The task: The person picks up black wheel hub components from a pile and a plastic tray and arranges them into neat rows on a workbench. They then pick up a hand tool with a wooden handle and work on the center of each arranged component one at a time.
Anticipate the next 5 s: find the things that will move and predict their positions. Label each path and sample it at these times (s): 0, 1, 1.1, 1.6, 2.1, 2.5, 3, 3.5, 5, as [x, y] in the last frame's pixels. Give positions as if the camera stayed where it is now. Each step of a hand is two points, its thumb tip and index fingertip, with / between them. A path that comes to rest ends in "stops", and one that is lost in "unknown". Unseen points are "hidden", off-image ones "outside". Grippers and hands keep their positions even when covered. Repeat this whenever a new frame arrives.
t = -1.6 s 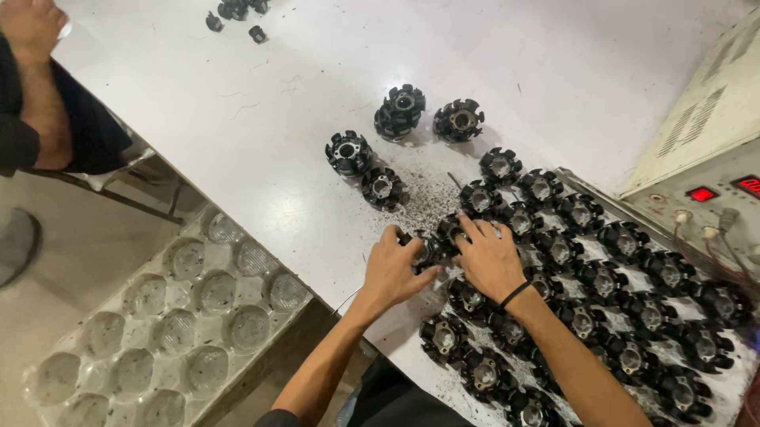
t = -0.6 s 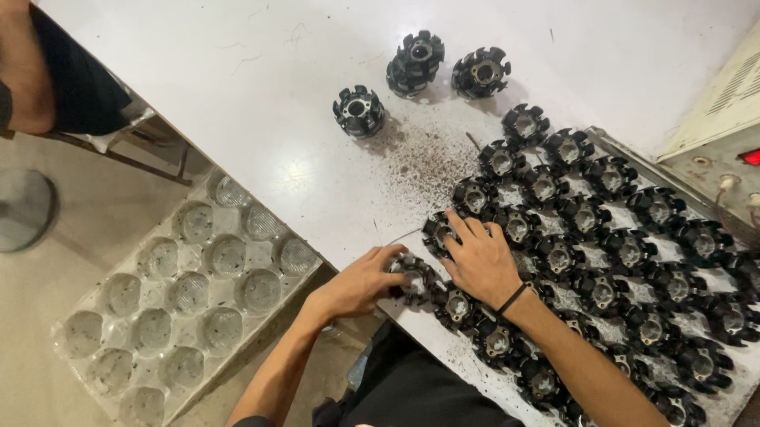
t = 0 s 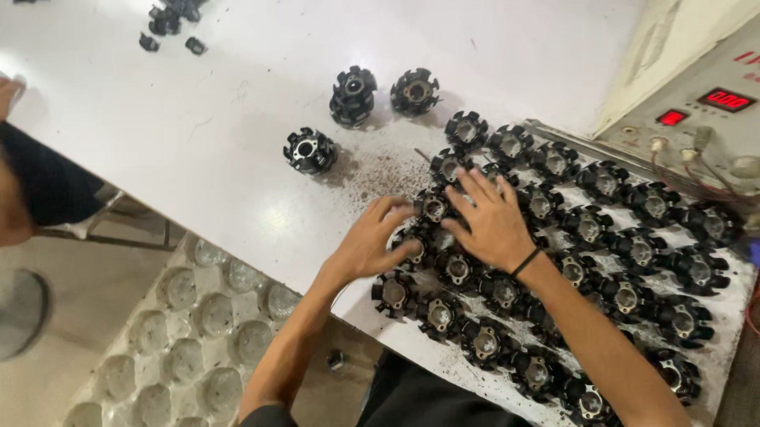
thin solder wire: [365, 274] [365, 274] [365, 274] [438, 333] [520, 400] outside outside outside hidden
left hand: [416, 248]/[415, 211] [368, 144]/[353, 109] [351, 175]/[331, 142] [347, 259]/[336, 248] [416, 318]/[416, 308] [502, 398]/[503, 400] outside outside outside
right hand: [452, 221]/[451, 192] [469, 202]/[467, 172] [469, 201]/[467, 172] [392, 293]/[380, 251] [493, 382]/[503, 370] outside outside outside outside

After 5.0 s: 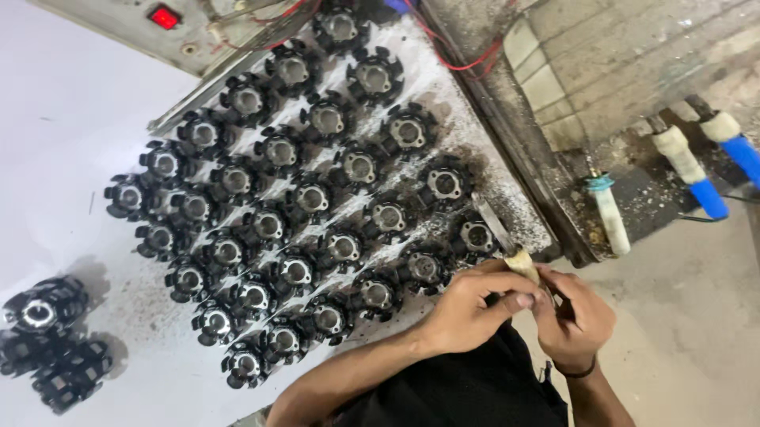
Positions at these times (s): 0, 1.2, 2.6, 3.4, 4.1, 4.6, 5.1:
soldering iron with cream wooden handle: [525, 268] [584, 308] outside [544, 266] [530, 239] [523, 198] [479, 169]
left hand: [530, 297]/[539, 290] [457, 272]/[464, 257] [455, 300]/[464, 286] [363, 230]/[387, 200] [431, 224]/[438, 211] [378, 190]/[393, 177] [394, 173]/[402, 157]
right hand: [538, 288]/[551, 271] [588, 313]/[604, 306] outside [549, 270]/[558, 257] [536, 239]/[545, 230] [546, 197]/[547, 187] [500, 170]/[508, 158]

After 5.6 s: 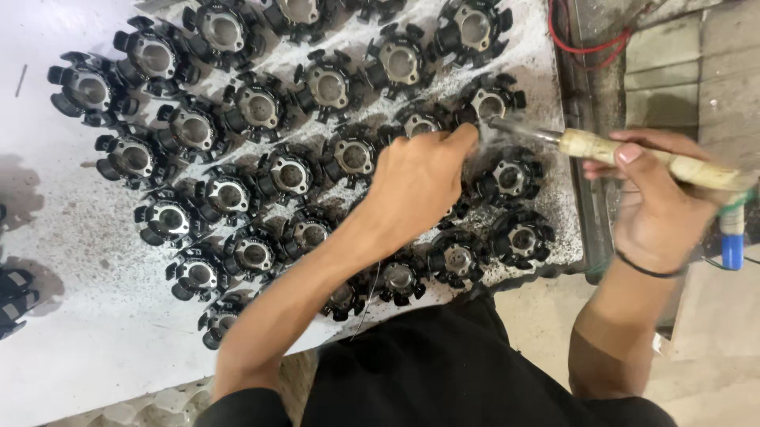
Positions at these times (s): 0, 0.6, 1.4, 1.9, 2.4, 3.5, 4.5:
soldering iron with cream wooden handle: [623, 157] [585, 88] outside outside outside [604, 54] outside
thin solder wire: [375, 282] [366, 274] [352, 262] [351, 259] [362, 246] [340, 269] [321, 282]
left hand: [453, 142]/[469, 125] [433, 65]/[448, 50] outside outside outside [426, 31]/[435, 24] [358, 11]/outside
right hand: [617, 143]/[620, 135] [587, 82]/[586, 74] outside outside outside [599, 53]/[600, 38] outside

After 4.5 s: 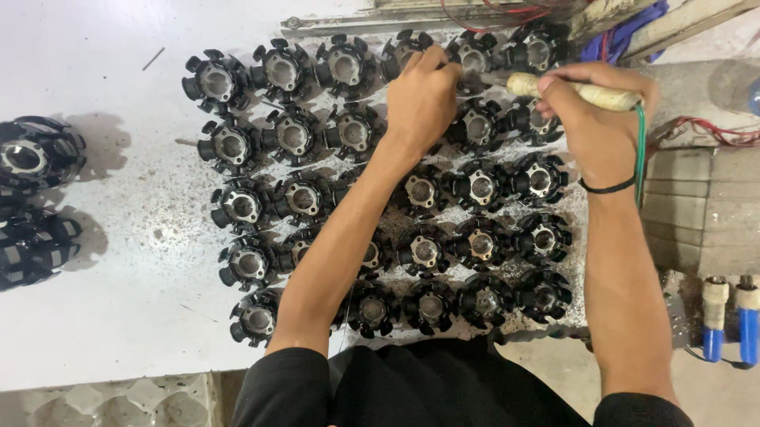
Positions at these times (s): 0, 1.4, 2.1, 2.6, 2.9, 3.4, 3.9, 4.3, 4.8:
soldering iron with cream wooden handle: [558, 90] [561, 184] [564, 249] [551, 256] [552, 250] [557, 330] [553, 334] [578, 331] [550, 400]
thin solder wire: [349, 302] hidden [478, 217] [434, 253] [407, 275] [363, 312] [363, 310] [359, 329] [354, 354]
left hand: [444, 84]/[455, 76] [447, 151]/[460, 142] [441, 196]/[458, 180] [448, 212]/[459, 202] [457, 208]/[466, 195] [443, 271]/[458, 256] [452, 276]/[463, 261] [444, 271]/[457, 258] [444, 323]/[461, 310]
right hand: [551, 82]/[550, 77] [554, 180]/[557, 174] [563, 241]/[563, 234] [540, 249]/[550, 245] [546, 246]/[557, 240] [560, 332]/[563, 322] [537, 321]/[551, 308] [567, 322]/[572, 312] [551, 397]/[555, 387]

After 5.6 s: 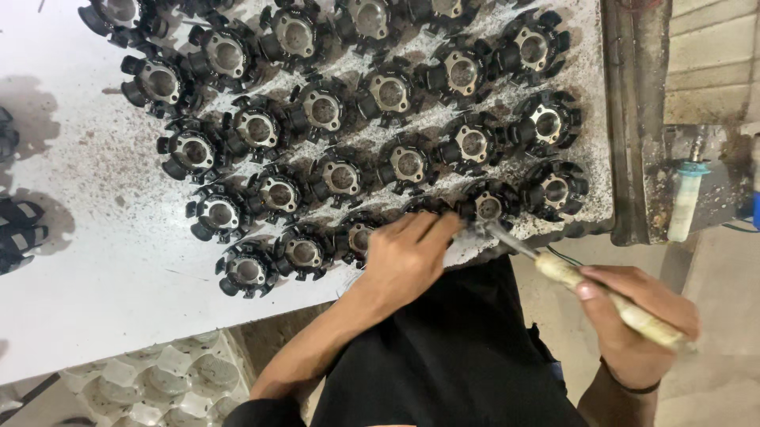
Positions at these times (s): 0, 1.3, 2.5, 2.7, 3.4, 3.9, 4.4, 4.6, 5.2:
soldering iron with cream wooden handle: [588, 288] [543, 256] [518, 210] [522, 165] [502, 144] [513, 132] [505, 134] [502, 131] [504, 104]
left hand: [431, 237]/[447, 218] [374, 265]/[380, 244] [378, 214]/[386, 186] [351, 167]/[353, 135] [376, 144]/[379, 119] [369, 136]/[370, 110] [378, 139]/[377, 119] [381, 139]/[381, 122] [370, 139]/[369, 113]
right hand: [580, 276]/[582, 269] [539, 255]/[539, 242] [502, 203]/[508, 188] [518, 159]/[528, 149] [486, 135]/[501, 126] [492, 121]/[503, 111] [491, 126]/[503, 117] [487, 123]/[500, 111] [482, 97]/[493, 86]

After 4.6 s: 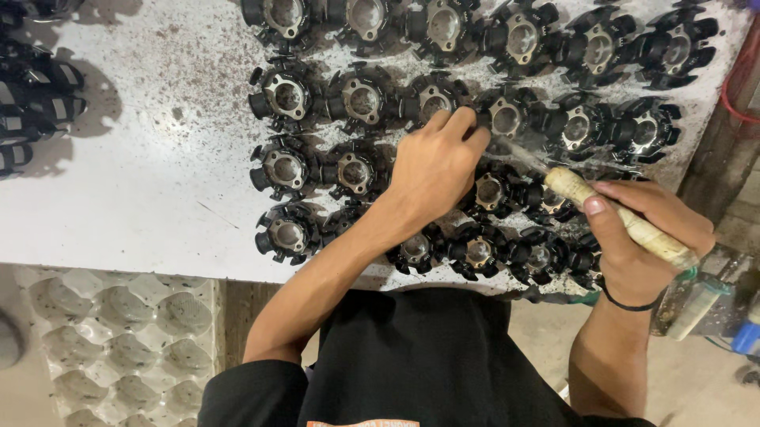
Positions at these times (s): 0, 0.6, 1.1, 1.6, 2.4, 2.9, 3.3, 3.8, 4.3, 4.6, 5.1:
soldering iron with cream wooden handle: [600, 205] [631, 190] [618, 185] [608, 198] [626, 197] [606, 197] [643, 198] [633, 110] [634, 101] [633, 87] [637, 73]
left hand: [466, 159]/[475, 143] [464, 159]/[478, 135] [471, 107]/[491, 84] [466, 153]/[474, 141] [467, 144]/[479, 123] [465, 152]/[472, 141] [474, 132]/[492, 110] [473, 58]/[491, 40] [478, 65]/[487, 54] [482, 59]/[494, 48] [492, 50]/[504, 31]
right hand: [588, 193]/[605, 187] [614, 175]/[625, 168] [619, 174]/[621, 172] [604, 191]/[610, 185] [619, 189]/[628, 184] [601, 188]/[605, 184] [643, 183]/[652, 180] [636, 99]/[632, 100] [638, 85]/[631, 90] [629, 74]/[630, 70] [637, 63]/[639, 57]

